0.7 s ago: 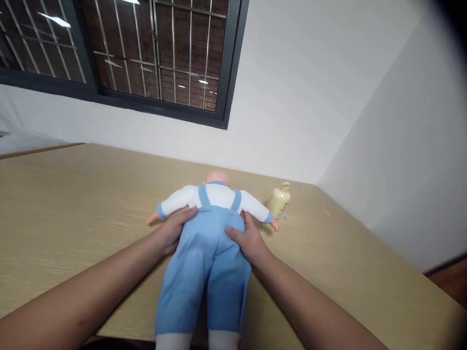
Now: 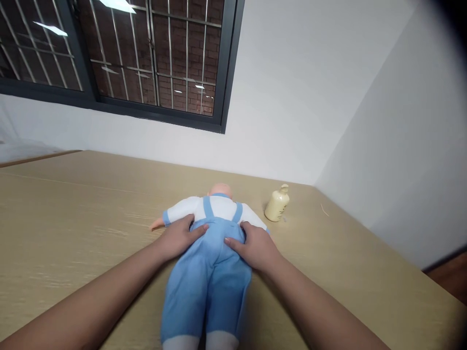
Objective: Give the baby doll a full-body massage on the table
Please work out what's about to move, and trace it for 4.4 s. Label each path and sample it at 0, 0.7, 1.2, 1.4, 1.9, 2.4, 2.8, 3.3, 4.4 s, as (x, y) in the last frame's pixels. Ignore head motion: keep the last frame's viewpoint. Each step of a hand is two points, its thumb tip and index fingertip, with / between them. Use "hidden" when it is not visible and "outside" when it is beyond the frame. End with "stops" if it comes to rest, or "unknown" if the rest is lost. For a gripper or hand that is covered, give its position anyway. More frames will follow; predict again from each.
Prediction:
baby doll in blue overalls: (215, 241) (214, 246) (216, 247) (215, 248) (215, 251) (214, 250) (213, 253) (213, 251) (215, 250)
left hand: (207, 224)/(204, 222) (214, 225)/(208, 232) (216, 225)/(217, 222) (216, 221)/(213, 227) (217, 221)/(216, 222) (216, 216)/(208, 228) (213, 218)/(216, 219) stops
right hand: (227, 239)/(238, 231) (222, 224)/(224, 232) (224, 225)/(222, 224) (223, 225)/(223, 226) (223, 223)/(220, 219) (224, 223)/(223, 231) (224, 224)/(220, 218) (225, 223)/(221, 216) (225, 217)/(223, 219)

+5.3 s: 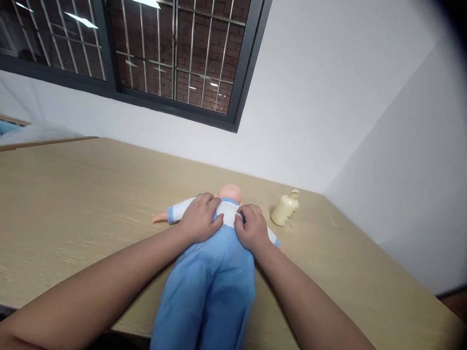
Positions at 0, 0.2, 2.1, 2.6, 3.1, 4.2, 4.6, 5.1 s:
baby doll in blue overalls: (220, 245) (220, 244) (261, 246) (273, 282) (263, 325) (285, 341) (286, 344) (285, 345)
left hand: (222, 214)/(221, 204) (220, 211)/(212, 208) (243, 247)/(255, 233) (254, 315)/(268, 283) (247, 349)/(284, 295) (245, 334)/(277, 289) (244, 339)/(285, 304) (244, 338)/(284, 307)

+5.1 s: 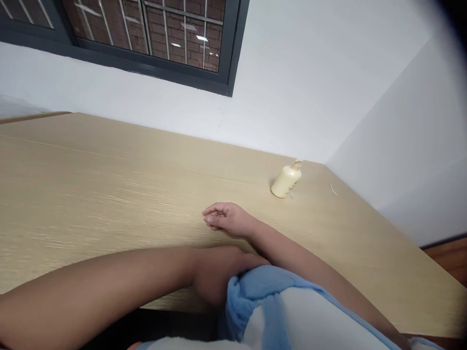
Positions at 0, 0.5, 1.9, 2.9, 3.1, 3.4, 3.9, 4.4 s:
left hand: (244, 308)/(285, 277) (238, 315)/(278, 282) (241, 309)/(273, 289) (243, 310)/(267, 291) (243, 311)/(265, 292) (243, 313)/(266, 291) (245, 311)/(267, 291) (246, 313)/(282, 265)
right hand: (207, 220)/(204, 215) (208, 220)/(204, 215) (208, 220)/(210, 222) stops

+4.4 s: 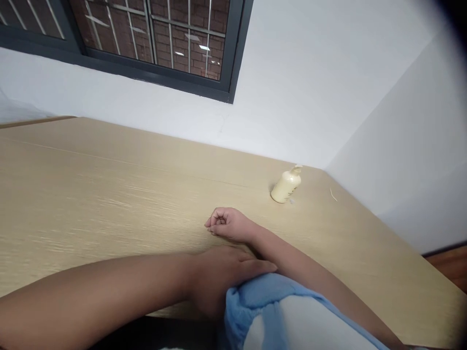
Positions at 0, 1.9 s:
baby doll in blue overalls: (286, 317) (236, 221)
left hand: (246, 320)/(283, 271) (227, 197)/(228, 188)
right hand: (211, 231)/(211, 228) (245, 197)/(242, 196)

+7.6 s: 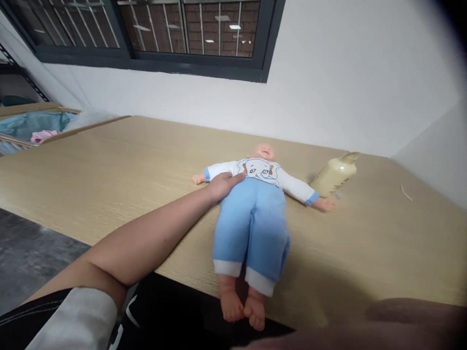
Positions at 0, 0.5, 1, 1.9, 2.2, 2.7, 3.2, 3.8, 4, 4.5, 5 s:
baby doll in blue overalls: (255, 199) (253, 199) (250, 201) (251, 205) (248, 221) (249, 219) (252, 221) stops
left hand: (245, 174)/(242, 183) (246, 174)/(242, 183) (245, 174)/(238, 182) (239, 172)/(235, 168) (237, 167)/(226, 184) (252, 145)/(251, 149) (265, 161)/(258, 160) (255, 163)/(254, 159) stops

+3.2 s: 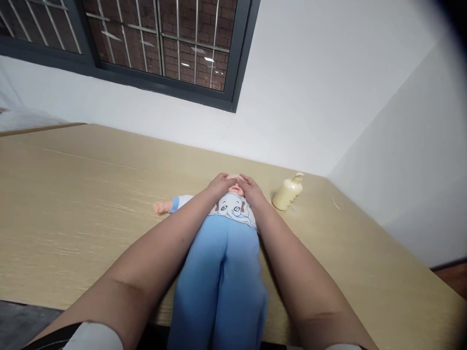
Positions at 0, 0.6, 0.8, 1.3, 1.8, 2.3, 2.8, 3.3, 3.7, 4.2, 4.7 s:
left hand: (237, 180)/(231, 178) (229, 181)/(228, 177) (230, 181)/(227, 178) (229, 181)/(229, 179) (232, 181)/(228, 179) (228, 183)/(229, 179) (233, 181)/(230, 181) (229, 181)/(227, 182) (231, 178)/(230, 184) (228, 180)/(227, 185) (234, 182)/(231, 183)

